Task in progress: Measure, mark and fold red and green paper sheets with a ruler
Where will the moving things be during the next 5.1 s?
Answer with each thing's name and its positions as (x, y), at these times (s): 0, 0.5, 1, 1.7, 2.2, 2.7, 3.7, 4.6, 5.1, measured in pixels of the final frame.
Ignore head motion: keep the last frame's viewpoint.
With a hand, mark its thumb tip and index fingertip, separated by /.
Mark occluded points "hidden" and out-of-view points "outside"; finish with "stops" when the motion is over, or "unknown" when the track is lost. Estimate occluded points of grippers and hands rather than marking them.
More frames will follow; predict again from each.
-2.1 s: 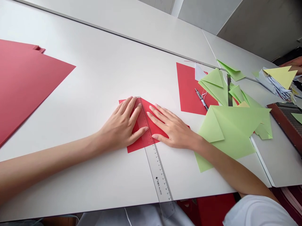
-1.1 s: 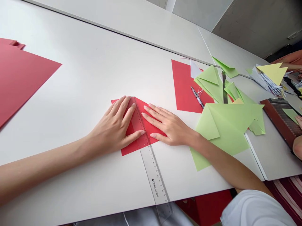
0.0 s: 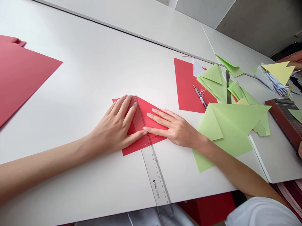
left hand: (146, 133)/(139, 104) (146, 132)/(139, 104) (146, 132)/(138, 105) (145, 132)/(140, 109) (144, 131)/(149, 110) (144, 131)/(149, 110) (142, 130)/(151, 115) (142, 125)/(151, 113) (143, 126)/(151, 113)
right hand: (162, 127)/(144, 128) (164, 127)/(144, 128) (159, 133)/(153, 133) (159, 132)/(153, 133) (159, 133)/(154, 133) (159, 133)/(153, 133) (159, 133)/(154, 133) (161, 140)/(177, 121) (170, 144)/(184, 120)

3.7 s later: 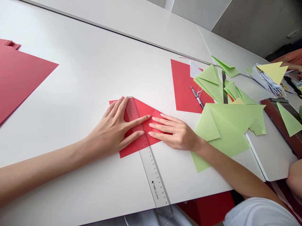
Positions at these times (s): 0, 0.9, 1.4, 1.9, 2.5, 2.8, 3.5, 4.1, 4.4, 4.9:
right hand: (157, 134)/(151, 134) (159, 142)/(175, 121) (168, 145)/(181, 121) (145, 140)/(157, 115) (158, 137)/(159, 118) (159, 137)/(159, 118) (160, 137)/(157, 118) (173, 131)/(160, 111) (167, 131)/(150, 123) (165, 132)/(149, 124)

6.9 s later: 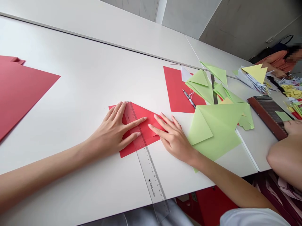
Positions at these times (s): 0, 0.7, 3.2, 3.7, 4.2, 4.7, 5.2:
right hand: (161, 133)/(149, 127) (154, 139)/(149, 126) (161, 143)/(175, 123) (168, 143)/(174, 127) (178, 132)/(174, 123) (185, 120)/(177, 115) (162, 126)/(147, 120)

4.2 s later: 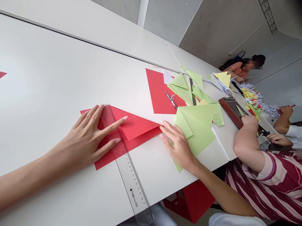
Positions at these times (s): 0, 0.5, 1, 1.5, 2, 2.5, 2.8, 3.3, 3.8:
right hand: (161, 136)/(157, 127) (168, 123)/(160, 118) (145, 131)/(129, 126) (144, 133)/(127, 129) (144, 133)/(127, 129) (137, 142)/(127, 130) (138, 140)/(128, 130) stops

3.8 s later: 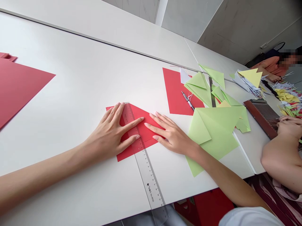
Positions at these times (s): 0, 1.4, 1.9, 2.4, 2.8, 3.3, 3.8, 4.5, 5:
right hand: (154, 136)/(145, 125) (154, 142)/(170, 123) (155, 143)/(167, 124) (157, 143)/(169, 124) (161, 141)/(174, 127) (164, 139)/(177, 127) (164, 140)/(178, 127) (148, 144)/(143, 127) (149, 151)/(143, 139)

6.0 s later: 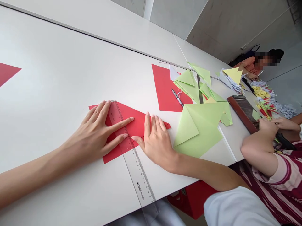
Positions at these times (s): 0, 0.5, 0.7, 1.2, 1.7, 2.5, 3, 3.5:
folded red paper sheet: (126, 129) (127, 128) (126, 129) (126, 132) (126, 133) (127, 130) (124, 129) (120, 133)
clear plastic ruler: (132, 160) (132, 160) (132, 160) (131, 163) (131, 163) (132, 162) (75, 165) (60, 167)
left hand: (123, 134)/(132, 118) (123, 133)/(133, 119) (123, 133)/(133, 119) (121, 137)/(131, 121) (122, 138)/(128, 126) (123, 138)/(130, 123) (86, 131)/(98, 112) (121, 111)/(121, 104)
right hand: (129, 140)/(147, 114) (163, 135)/(168, 120) (170, 132)/(170, 118) (138, 130)/(139, 115) (118, 119)/(118, 106) (147, 131)/(145, 117) (157, 136)/(156, 122) (159, 133)/(157, 123)

